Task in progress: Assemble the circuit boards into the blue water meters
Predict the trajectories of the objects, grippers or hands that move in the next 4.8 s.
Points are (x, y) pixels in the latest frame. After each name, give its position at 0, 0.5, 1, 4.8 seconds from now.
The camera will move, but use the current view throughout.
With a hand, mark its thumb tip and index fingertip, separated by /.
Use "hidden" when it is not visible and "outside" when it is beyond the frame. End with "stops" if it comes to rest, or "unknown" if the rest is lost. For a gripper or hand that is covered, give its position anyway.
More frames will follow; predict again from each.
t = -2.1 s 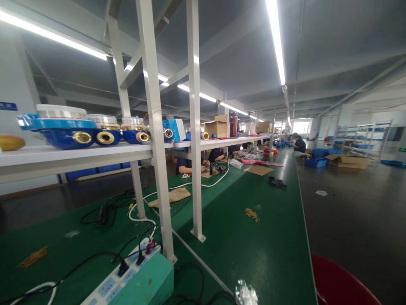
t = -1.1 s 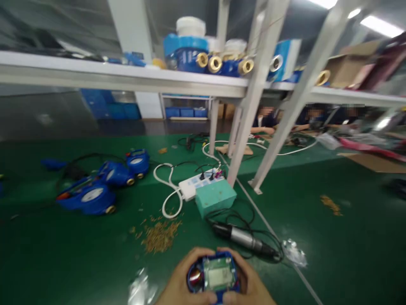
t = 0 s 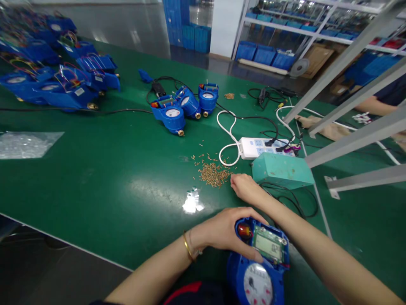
left hand: (269, 269)/(270, 228) (266, 267)/(269, 228) (264, 271)/(257, 223) (220, 189)/(220, 190)
right hand: (227, 187)/(230, 184) (264, 189)/(262, 190) (252, 218)/(259, 224) unknown

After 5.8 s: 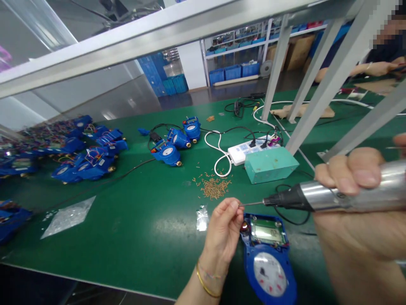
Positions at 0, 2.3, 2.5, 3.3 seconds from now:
blue water meter with circuit board: (266, 256) (270, 258) (266, 258) (228, 239)
black and silver electric screwdriver: (346, 191) hidden hidden (296, 236)
left hand: (240, 202)/(235, 203) (270, 244)/(251, 212) (267, 253)/(250, 225) (222, 241)/(219, 230)

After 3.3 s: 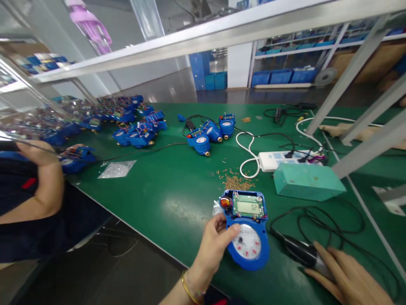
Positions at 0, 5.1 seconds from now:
blue water meter with circuit board: (246, 229) (234, 140)
left hand: (242, 227)/(237, 219) (153, 173)/(155, 176)
right hand: (315, 271)/(312, 249) (193, 235)/(199, 241)

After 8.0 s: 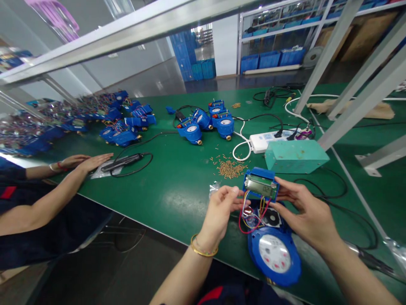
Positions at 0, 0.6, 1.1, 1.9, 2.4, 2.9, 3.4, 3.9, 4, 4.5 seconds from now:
green LCD circuit board in blue tray: (261, 186) (268, 187) (270, 190) (271, 191) (271, 191) (272, 192) (271, 195) (264, 196) (264, 196) (263, 200)
left hand: (242, 186)/(240, 194) (254, 199)/(251, 202) (260, 200)/(257, 205) (256, 201)/(254, 207) (260, 201)/(255, 206) (264, 204)/(257, 208) (261, 205)/(255, 210) (254, 205)/(247, 205) (255, 207)/(241, 191) (261, 220)/(253, 185)
right hand: (271, 201)/(273, 179) (278, 203)/(289, 187) (280, 205)/(290, 190) (280, 210)/(292, 189) (279, 210)/(291, 188) (278, 211)/(290, 188) (278, 212)/(288, 190) (271, 210)/(279, 190) (272, 209)/(277, 189) (275, 212)/(273, 189)

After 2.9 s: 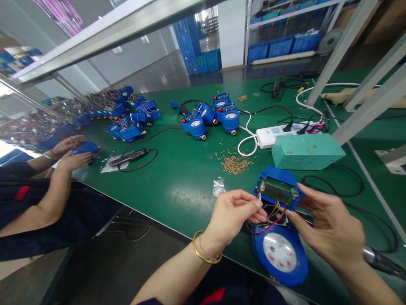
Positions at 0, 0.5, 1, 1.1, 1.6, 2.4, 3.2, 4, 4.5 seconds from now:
green LCD circuit board in blue tray: (278, 189) (276, 192) (270, 193) (269, 193) (268, 197) stops
left hand: (269, 201)/(261, 206) (266, 202)/(259, 207) (258, 202)/(251, 202) (259, 204)/(245, 187) (266, 217)/(258, 181) (265, 212)/(263, 182) (265, 214)/(259, 188) (259, 209)/(258, 189) (263, 212)/(260, 189)
right hand: (284, 209)/(298, 186) (284, 210)/(296, 187) (277, 208)/(286, 187) (277, 207)/(284, 186) (280, 210)/(279, 186) (275, 231)/(270, 223) (281, 215)/(283, 215) (281, 211)/(279, 211) (280, 209)/(283, 210)

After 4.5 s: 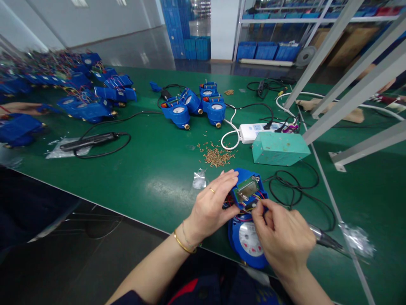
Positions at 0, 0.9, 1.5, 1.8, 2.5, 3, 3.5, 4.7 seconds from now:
left hand: (242, 204)/(242, 182) (235, 205)/(236, 186) (235, 204)/(235, 185) (236, 205)/(237, 185) (238, 205)/(230, 178) stops
right hand: (257, 201)/(259, 202) (254, 202)/(255, 198) (255, 198)/(257, 202) (254, 200)/(256, 204) (256, 204)/(256, 206) stops

